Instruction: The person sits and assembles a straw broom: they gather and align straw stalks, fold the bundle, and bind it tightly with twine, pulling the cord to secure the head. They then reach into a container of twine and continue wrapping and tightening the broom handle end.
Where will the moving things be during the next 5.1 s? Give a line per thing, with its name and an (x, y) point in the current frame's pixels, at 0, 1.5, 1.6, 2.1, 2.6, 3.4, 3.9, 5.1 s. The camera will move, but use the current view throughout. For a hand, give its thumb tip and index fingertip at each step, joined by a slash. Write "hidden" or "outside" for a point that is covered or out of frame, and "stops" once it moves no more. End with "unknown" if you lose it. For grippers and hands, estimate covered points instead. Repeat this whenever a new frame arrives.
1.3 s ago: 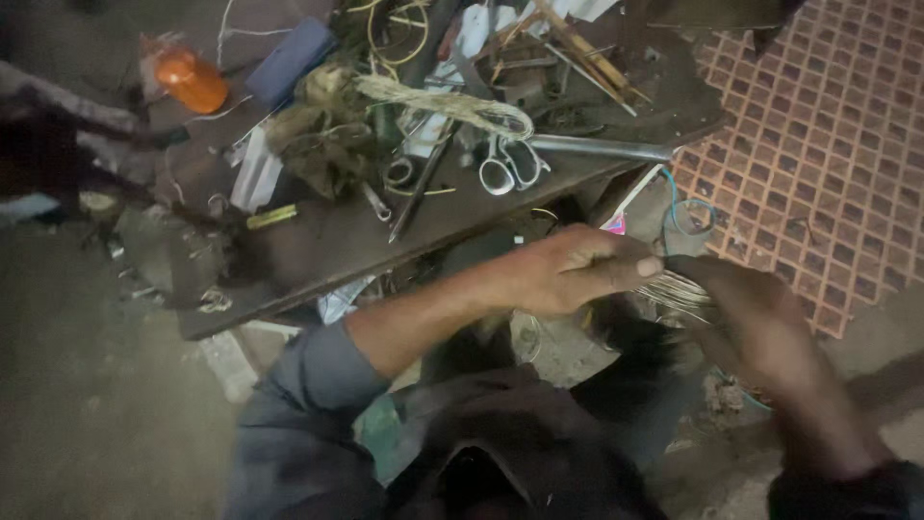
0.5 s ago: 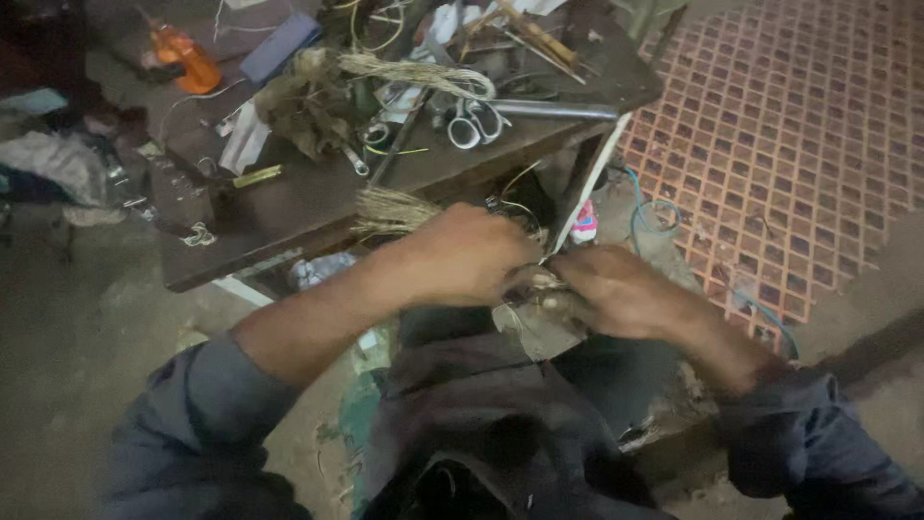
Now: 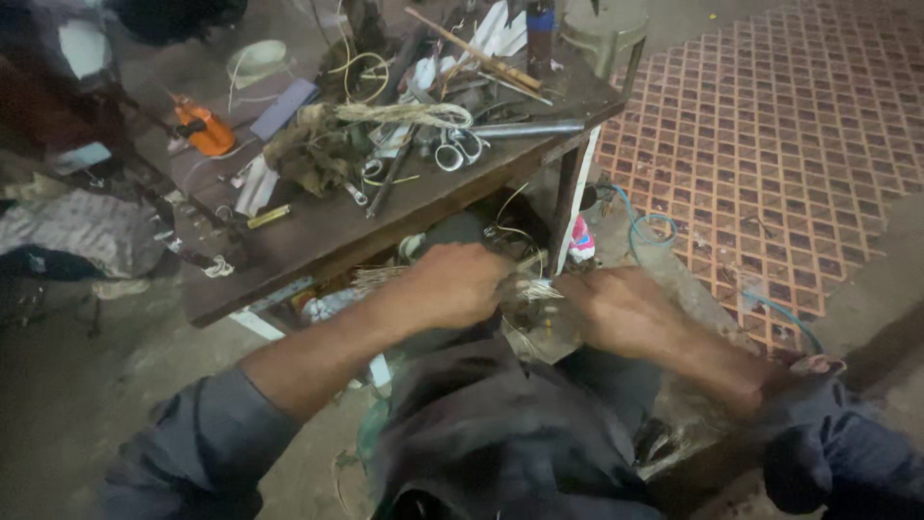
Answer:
bundle of straw stalks: (534, 289) (568, 269) (547, 272) (508, 267) (520, 278) (566, 274) stops
left hand: (495, 292)/(500, 285) (557, 309)/(532, 260) (550, 311)/(528, 265) (512, 288)/(507, 289) (506, 284)/(501, 284) (533, 271)/(528, 269) (525, 259)/(497, 236) (528, 266)/(504, 258)
right hand: (577, 312)/(563, 280) (558, 297)/(545, 293) (547, 300)/(531, 308) (524, 315)/(512, 310) (524, 309)/(512, 309) (562, 291)/(547, 293) (564, 293)/(548, 286) (564, 294)/(549, 293)

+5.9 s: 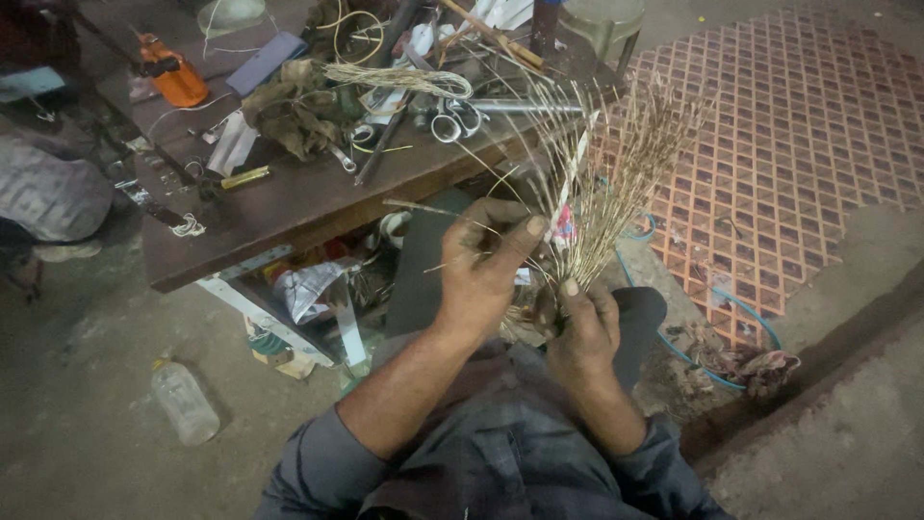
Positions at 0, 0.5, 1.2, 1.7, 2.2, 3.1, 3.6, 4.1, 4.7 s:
left hand: (535, 226)/(529, 221) (535, 227)/(521, 216) (534, 231)/(522, 224) (547, 223)/(550, 211) (533, 226)/(535, 223) (542, 230)/(542, 213) (542, 230)/(539, 227) (552, 245)/(546, 232) (545, 242)/(535, 221)

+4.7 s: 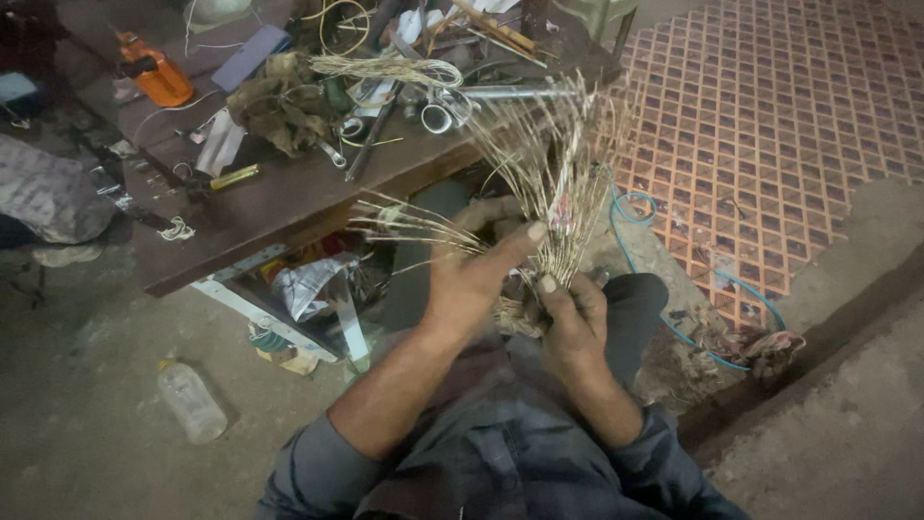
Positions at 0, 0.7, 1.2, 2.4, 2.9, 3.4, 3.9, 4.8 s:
bundle of straw stalks: (557, 257) (566, 255) (568, 253) (573, 254) (577, 251) stops
left hand: (533, 235)/(522, 213) (526, 234)/(502, 226) (529, 232)/(505, 205) (515, 229)/(510, 214) (521, 225)/(522, 219) (521, 224)/(521, 215) (516, 222)/(519, 210) (513, 219)/(511, 209)
right hand: (549, 283)/(533, 280) (559, 276)/(546, 266) (561, 275)/(546, 266) (562, 276)/(544, 271) (565, 273)/(547, 277) (565, 270)/(550, 275) (568, 268)/(554, 268) (572, 266)/(554, 268)

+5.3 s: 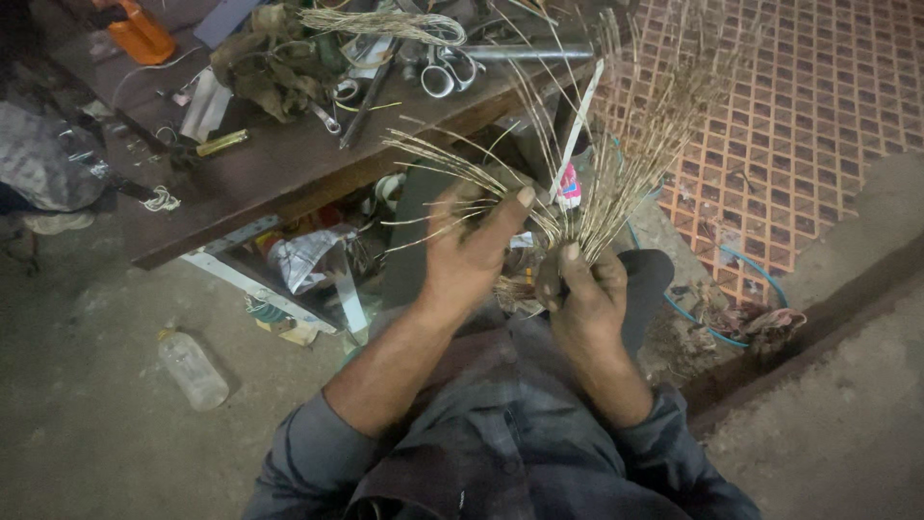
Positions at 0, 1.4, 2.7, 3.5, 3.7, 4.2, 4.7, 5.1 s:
left hand: (525, 198)/(524, 190) (509, 189)/(502, 173) (511, 175)/(518, 193) (539, 198)/(530, 191) (526, 196)/(517, 201) (514, 191)/(510, 178) (537, 202)/(534, 171) (532, 202)/(528, 188)
right hand: (573, 247)/(560, 257) (566, 250)/(555, 255) (563, 252)/(541, 241) (562, 251)/(550, 252) (559, 251)/(543, 259) (556, 253)/(543, 250) (553, 262)/(541, 253) (556, 258)/(541, 258)

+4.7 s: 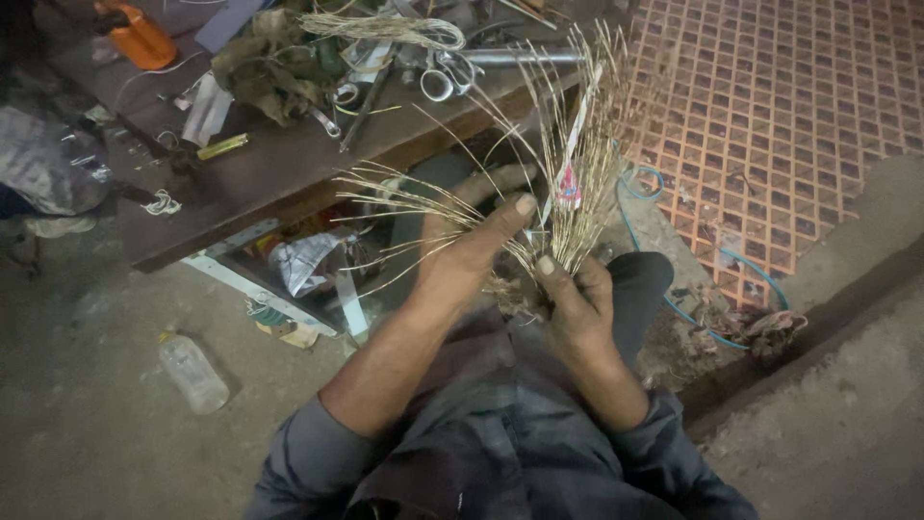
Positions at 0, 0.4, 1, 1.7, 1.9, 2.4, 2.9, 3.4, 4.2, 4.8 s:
left hand: (529, 207)/(526, 177) (524, 207)/(521, 193) (541, 212)/(530, 200) (535, 213)/(488, 187) (536, 216)/(492, 208) (536, 218)/(497, 158) (529, 220)/(491, 184) (525, 214)/(485, 211) (529, 210)/(482, 209) (520, 211)/(503, 160)

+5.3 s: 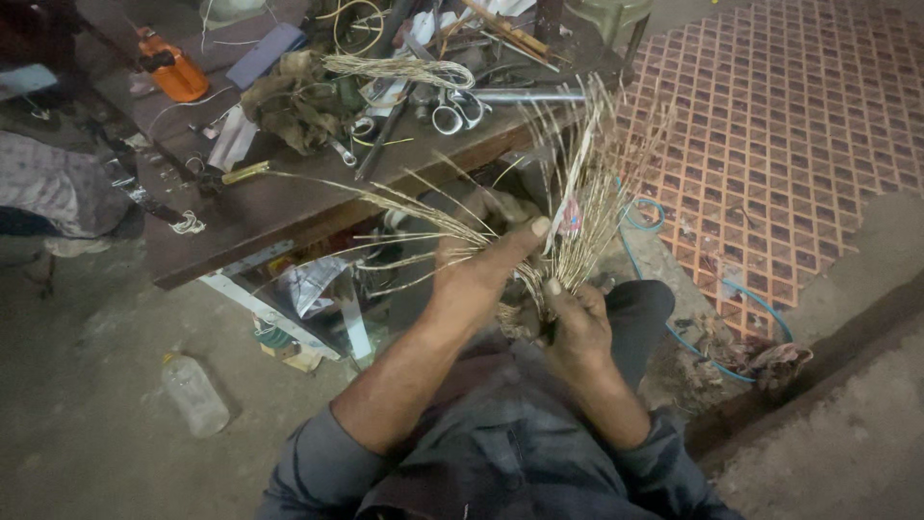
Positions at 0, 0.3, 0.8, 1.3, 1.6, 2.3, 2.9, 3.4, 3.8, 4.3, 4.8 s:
left hand: (539, 229)/(524, 213) (551, 226)/(546, 199) (535, 221)/(531, 209) (537, 236)/(522, 222) (552, 236)/(539, 205) (539, 228)/(530, 210) (547, 239)/(543, 214) (550, 237)/(548, 224) (546, 231)/(539, 220) (540, 233)/(525, 218) (538, 235)/(510, 208)

